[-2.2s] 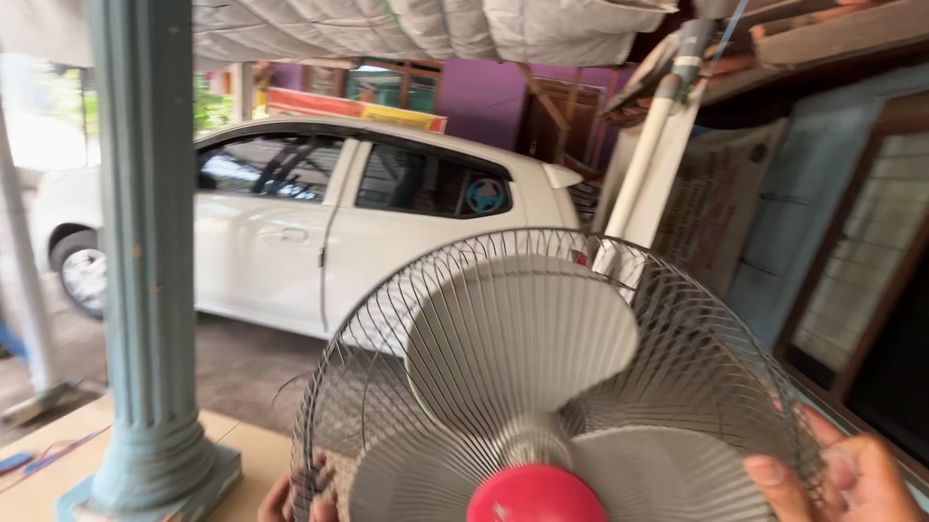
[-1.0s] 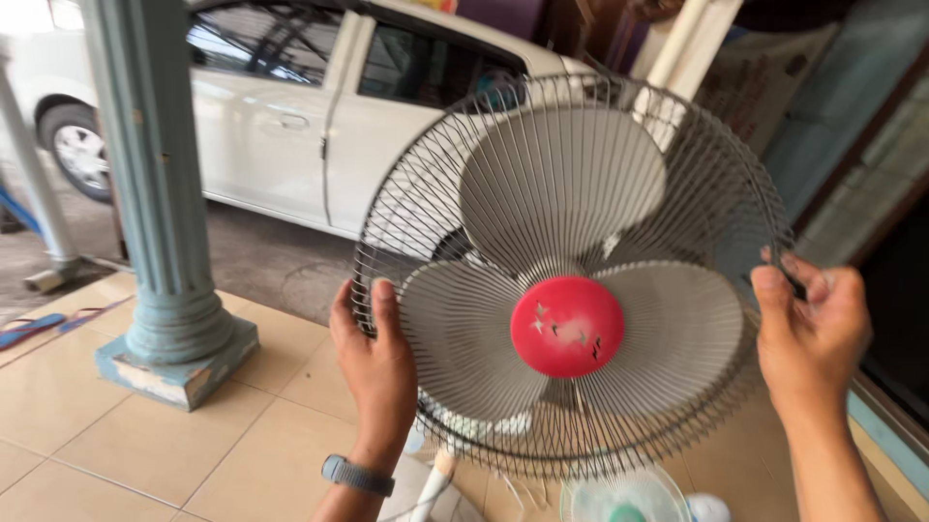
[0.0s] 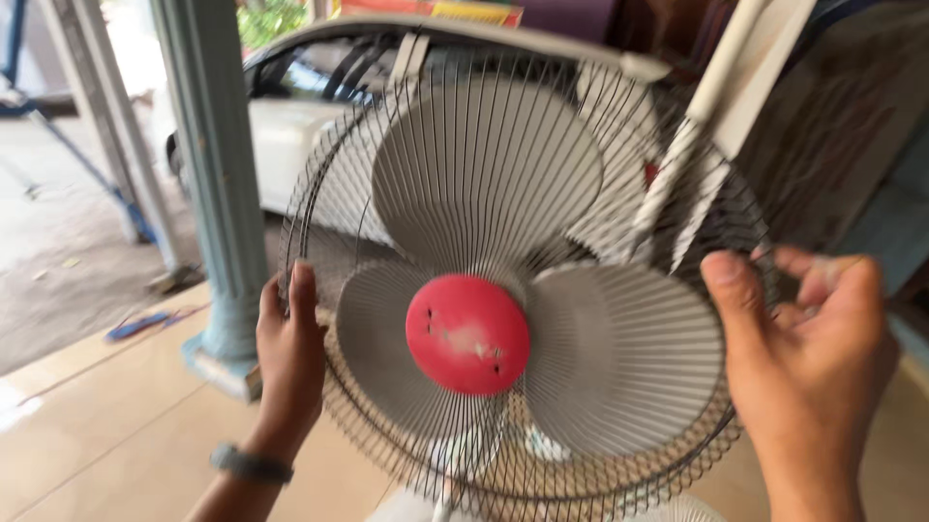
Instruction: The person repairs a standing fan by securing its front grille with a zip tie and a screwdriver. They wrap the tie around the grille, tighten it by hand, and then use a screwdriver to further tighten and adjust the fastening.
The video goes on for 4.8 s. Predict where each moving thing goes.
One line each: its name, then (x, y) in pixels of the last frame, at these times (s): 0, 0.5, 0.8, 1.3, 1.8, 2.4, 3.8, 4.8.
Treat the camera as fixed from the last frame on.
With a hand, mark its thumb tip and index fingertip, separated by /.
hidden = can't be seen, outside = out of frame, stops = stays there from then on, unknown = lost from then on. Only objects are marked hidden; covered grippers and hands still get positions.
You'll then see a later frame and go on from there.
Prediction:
wire fan grille with red cap: (493, 304) (489, 302) (472, 254) (447, 266) (444, 228) (447, 212) (441, 235) (438, 229)
white zip tie: hidden hidden hidden (827, 235) (848, 174) hidden hidden hidden
left hand: (300, 271)/(307, 272) (294, 274)/(287, 273) (258, 226)/(253, 229) (240, 204)/(262, 257) (232, 185)/(260, 242) (219, 150)/(260, 228) (233, 148)/(275, 221) (196, 156)/(244, 243)
right hand: (726, 262)/(804, 299) (709, 284)/(719, 278) (743, 221)/(786, 235) (734, 247)/(810, 262) (737, 189)/(789, 209) (706, 182)/(774, 207) (683, 219)/(762, 240) (688, 172)/(769, 209)

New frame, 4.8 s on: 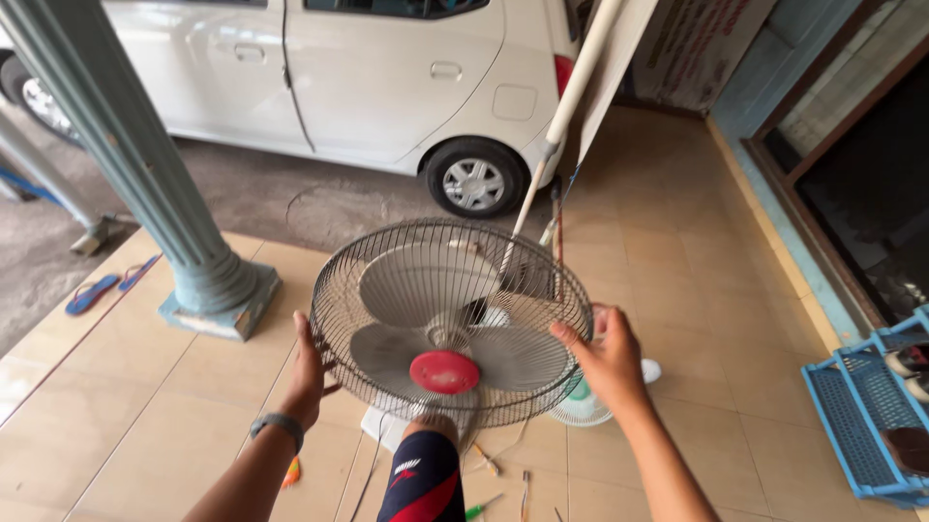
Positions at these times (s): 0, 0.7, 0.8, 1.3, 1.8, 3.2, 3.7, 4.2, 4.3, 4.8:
left hand: (299, 317)/(315, 325) (449, 241)/(450, 226) (466, 231)/(467, 226) (472, 234)/(471, 231) (473, 230)/(467, 229) (509, 254)/(523, 249) (523, 263)/(547, 259) (532, 258)/(540, 262) (532, 255)/(540, 258) (567, 264)/(574, 261)
right hand: (554, 329)/(589, 321) (554, 341)/(591, 322) (554, 340)/(591, 324) (557, 344)/(585, 321) (551, 346)/(585, 314) (546, 270)/(551, 266) (568, 277)/(570, 275) (555, 279)/(563, 277) (555, 278)/(565, 280) (571, 271)/(573, 272)

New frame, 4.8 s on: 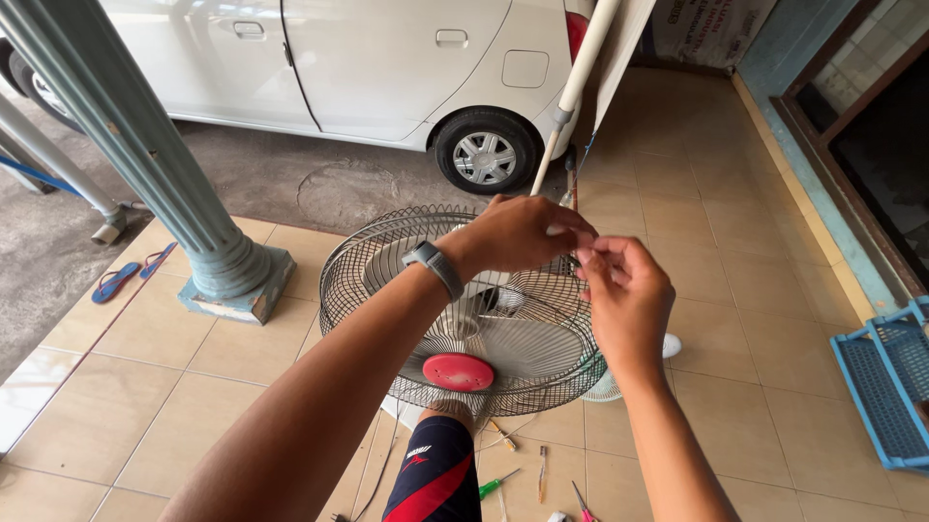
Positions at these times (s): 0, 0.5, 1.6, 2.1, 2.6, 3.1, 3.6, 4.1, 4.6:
white zip tie: (581, 254) (586, 258) (614, 268) (583, 287) (573, 293) (563, 277) (570, 284) (558, 291) (562, 280)
left hand: (580, 242)/(589, 238) (566, 237)/(564, 245) (558, 250)/(565, 250) (541, 245)/(565, 250) (542, 246)/(562, 248) (549, 237)/(557, 236) (550, 233)/(554, 231) (553, 240)/(555, 234) (546, 232)/(561, 231)
right hand: (584, 250)/(587, 250) (603, 264)/(607, 268) (619, 279)/(626, 281) (590, 310)/(597, 315) (562, 292)/(572, 303) (560, 285)/(571, 291) (561, 279)/(570, 270) (554, 311)/(562, 284) (573, 329)/(571, 304)

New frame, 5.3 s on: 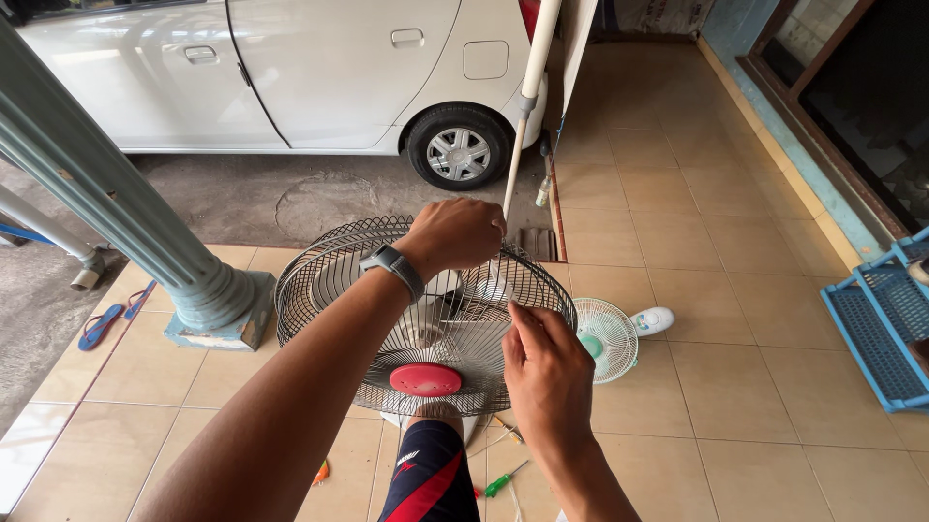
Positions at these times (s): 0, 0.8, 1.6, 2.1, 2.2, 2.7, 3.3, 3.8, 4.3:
left hand: (484, 236)/(497, 237) (490, 226)/(495, 231) (493, 234)/(498, 240) (493, 232)/(500, 241) (492, 234)/(501, 241) (498, 226)/(496, 234) stops

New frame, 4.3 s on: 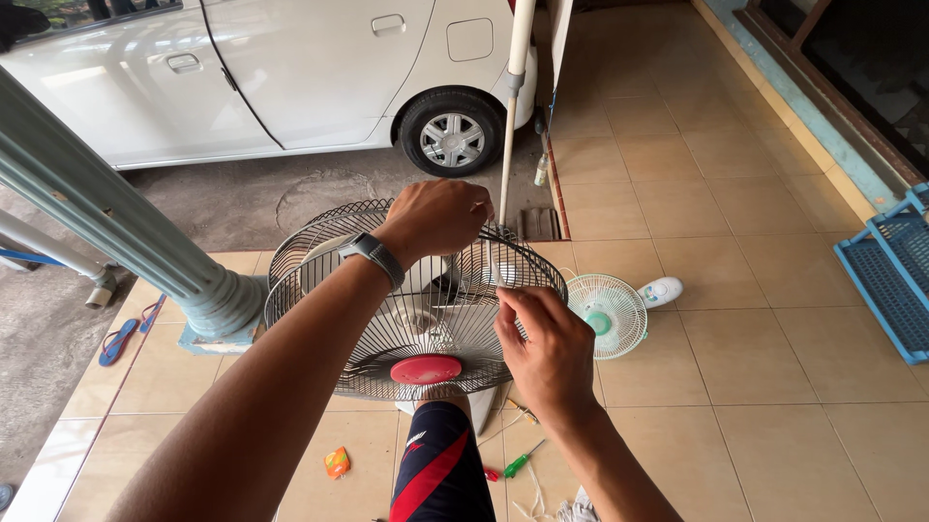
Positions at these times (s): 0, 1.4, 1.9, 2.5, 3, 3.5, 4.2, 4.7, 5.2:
wire fan grille with red cap: (417, 319) (417, 316) (422, 315) (426, 315) (425, 311) (424, 309) (427, 309) stops
white zip tie: (495, 271) (496, 272) (494, 274) (507, 289) (497, 272) hidden hidden hidden hidden
left hand: (485, 206)/(477, 219) (493, 207)/(480, 206) (488, 206)/(485, 213) (497, 205)/(480, 212) (497, 205)/(478, 213) (486, 200)/(478, 212) (472, 210)/(481, 215) (477, 209)/(487, 218) (492, 224)/(475, 215)
right hand: (502, 307)/(502, 289) (497, 308)/(495, 288) (484, 314)/(486, 292) (512, 307)/(522, 298) (502, 298)/(507, 294) (483, 293)/(491, 293) (481, 282)/(490, 285) stops

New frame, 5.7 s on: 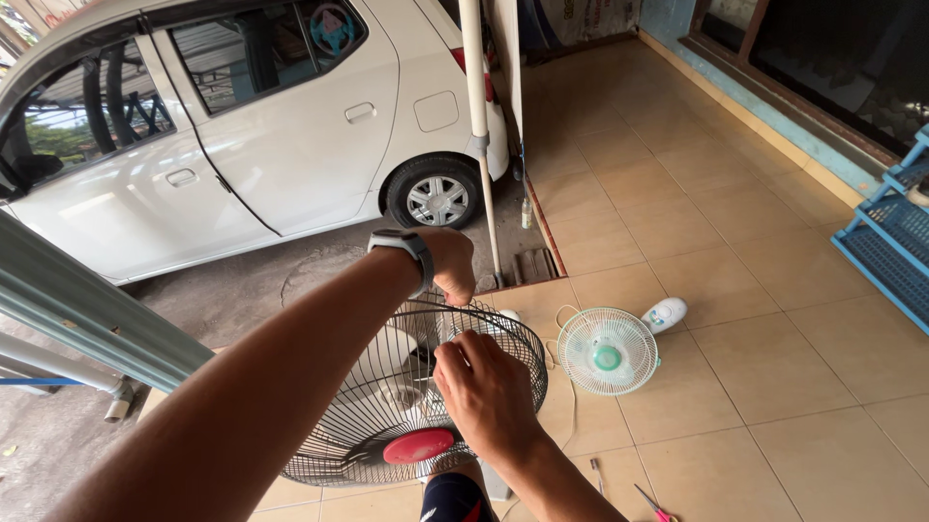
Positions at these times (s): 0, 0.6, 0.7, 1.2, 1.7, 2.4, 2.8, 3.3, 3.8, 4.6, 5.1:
left hand: (452, 304)/(443, 287) (455, 293)/(430, 285) (457, 299)/(440, 291) (446, 300)/(440, 294) (457, 307)/(442, 290) (449, 282)/(439, 290) (442, 290)/(431, 295) (451, 281)/(434, 291) (453, 293)/(455, 286) (440, 306)/(432, 291) (448, 290)/(454, 284)
right hand: (440, 362)/(447, 363) (440, 363)/(446, 363) (440, 363)/(446, 363) (437, 363)/(442, 365) (439, 363)/(444, 365) (444, 373)/(440, 367) (457, 371)/(450, 364) (452, 376)/(452, 371) (458, 371)/(452, 360) (442, 371)/(446, 361) (447, 365)/(451, 357)

